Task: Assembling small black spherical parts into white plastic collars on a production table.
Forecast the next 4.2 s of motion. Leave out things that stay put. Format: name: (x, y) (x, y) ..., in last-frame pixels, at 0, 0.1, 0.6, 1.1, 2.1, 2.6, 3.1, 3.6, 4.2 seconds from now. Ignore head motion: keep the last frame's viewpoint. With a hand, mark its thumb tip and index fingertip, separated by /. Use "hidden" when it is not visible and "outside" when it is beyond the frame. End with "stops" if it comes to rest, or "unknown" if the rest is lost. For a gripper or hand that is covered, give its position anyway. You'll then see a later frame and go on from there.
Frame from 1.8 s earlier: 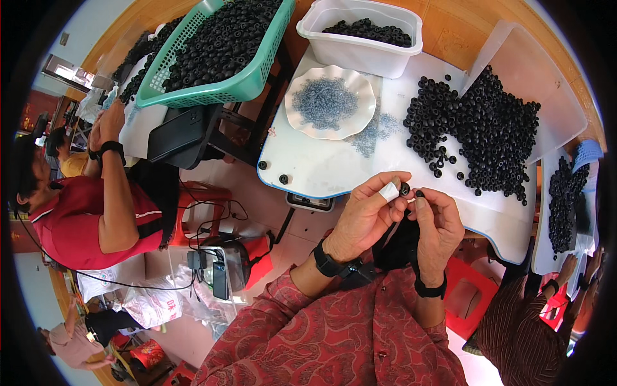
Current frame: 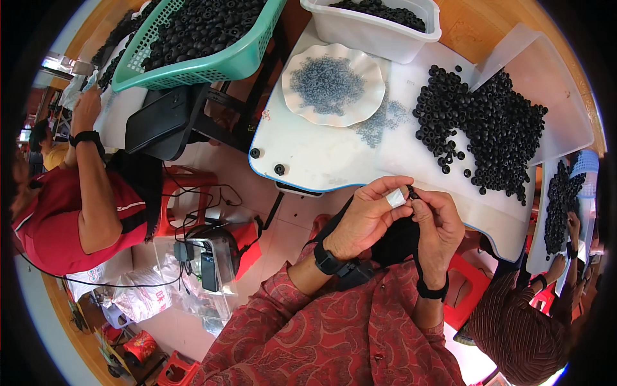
small black spherical part: (415, 196) (415, 196) (414, 197) (411, 198) (448, 158) hidden hidden hidden hidden
small black spherical part: hidden hidden hidden hidden hidden hidden (452, 165) (441, 184) (419, 194)
right hand: (417, 201)/(419, 192) (416, 201)/(418, 193) (417, 203)/(418, 194) (412, 204)/(416, 196) (447, 169)/(449, 162) (455, 165)/(455, 153) (454, 172)/(457, 164) (443, 190)/(444, 182) (420, 200)/(422, 189)

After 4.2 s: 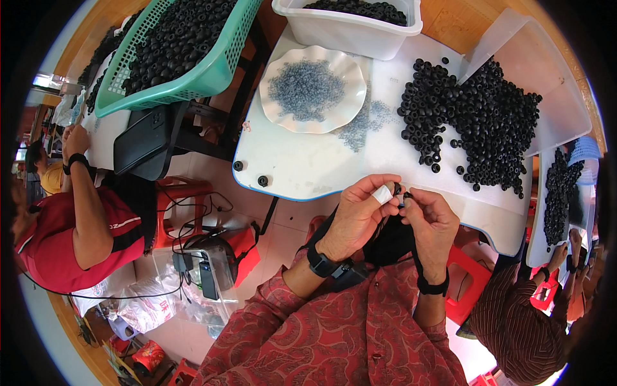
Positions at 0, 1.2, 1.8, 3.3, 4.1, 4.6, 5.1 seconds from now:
black ring-shaped plastic shell: (397, 188) (399, 191) (398, 192) (387, 208) (382, 206) (380, 210) hidden
left hand: (387, 189)/(396, 177) (388, 193)/(398, 179) (387, 190)/(396, 180) (378, 207)/(387, 199) (372, 202)/(382, 194) (373, 209)/(382, 201) (366, 166)/(372, 161)
right hand: (409, 202)/(411, 191) (407, 201)/(410, 194) (404, 200)/(408, 194) (389, 214)/(393, 211) (389, 212)/(392, 208) (383, 217)/(386, 215) (377, 176)/(379, 168)

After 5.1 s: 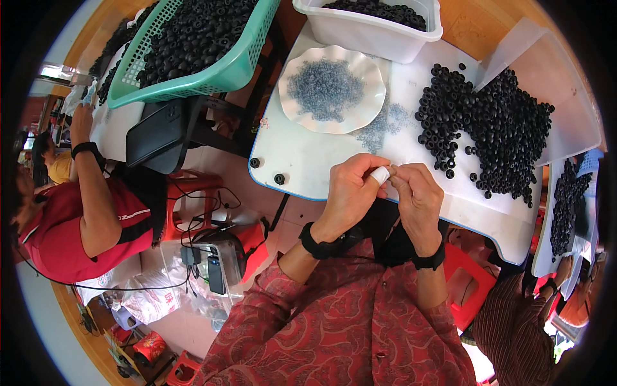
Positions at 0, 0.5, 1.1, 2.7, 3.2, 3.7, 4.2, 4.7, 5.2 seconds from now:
right hand: (393, 178)/(395, 171) (401, 174)/(402, 170) (373, 188)/(370, 165) (379, 182)/(372, 174) (383, 177)/(374, 168) (387, 173)/(383, 161) (411, 179)/(408, 167) (402, 177)/(401, 167) (404, 184)/(409, 178)

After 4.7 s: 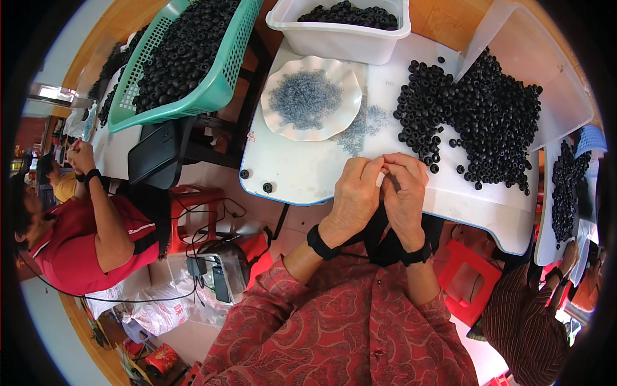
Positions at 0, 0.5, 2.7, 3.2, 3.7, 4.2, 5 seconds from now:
black ring-shaped plastic shell: hidden (384, 175) (390, 192) (387, 191) stops
left hand: (379, 173)/(381, 158) (376, 175)/(383, 163) (382, 191)/(392, 182) (378, 187)/(387, 179) (376, 187)/(387, 178) stops
right hand: (387, 177)/(385, 167) (386, 184)/(391, 176) (392, 203)/(395, 200) (391, 201)/(393, 193) stops

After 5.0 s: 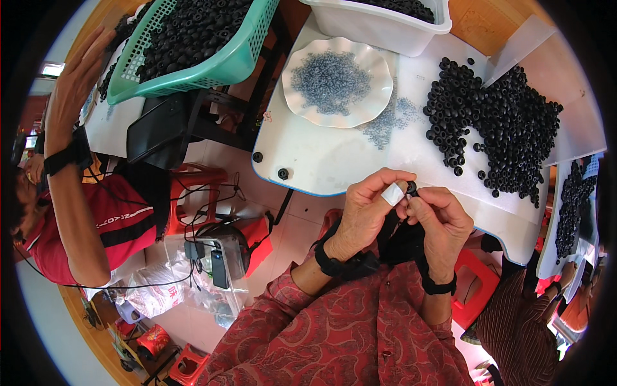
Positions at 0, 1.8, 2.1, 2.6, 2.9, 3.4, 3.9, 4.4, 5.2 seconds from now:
black ring-shaped plastic shell: (412, 188) (409, 187) (407, 187) (412, 189) (409, 190) (406, 195) (399, 191) (400, 195) (399, 203)
left hand: (399, 183)/(411, 176) (400, 188)/(408, 173) (397, 187)/(406, 174) (401, 191)/(411, 178) (397, 190)/(408, 179) (396, 193)/(406, 182) (390, 190)/(401, 178) (391, 192)/(404, 181) (392, 196)/(402, 169)
right hand: (416, 201)/(419, 192) (412, 201)/(413, 192) (414, 199)/(414, 189) (416, 198)/(415, 190) (412, 199)/(413, 191) (408, 204)/(413, 195) (403, 198)/(407, 188) (401, 203)/(411, 197) (390, 213)/(398, 185)

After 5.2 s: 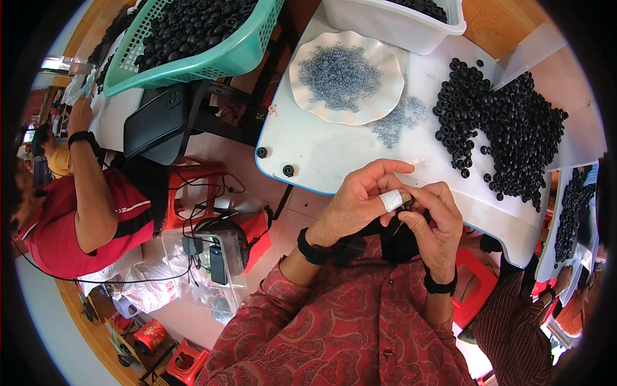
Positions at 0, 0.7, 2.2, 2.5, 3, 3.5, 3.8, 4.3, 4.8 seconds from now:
black ring-shaped plastic shell: (408, 204) (425, 201) (422, 207) (419, 204) (419, 196) (420, 198) (421, 199) (417, 190) (417, 190)
left hand: (401, 197)/(411, 169) (417, 228)/(426, 179) (411, 198)/(418, 203) (411, 197)/(420, 197) (410, 190)/(420, 189) (411, 194)/(420, 194) (414, 197)/(421, 193) (409, 189)/(417, 184) (409, 190)/(418, 179)
right hand: (398, 214)/(407, 186) (413, 211)/(426, 190) (407, 218)/(422, 193) (406, 213)/(425, 191) (414, 209)/(423, 207) (417, 209)/(424, 209) (422, 210)/(425, 213) (418, 202)/(422, 201) (416, 203)/(421, 200)

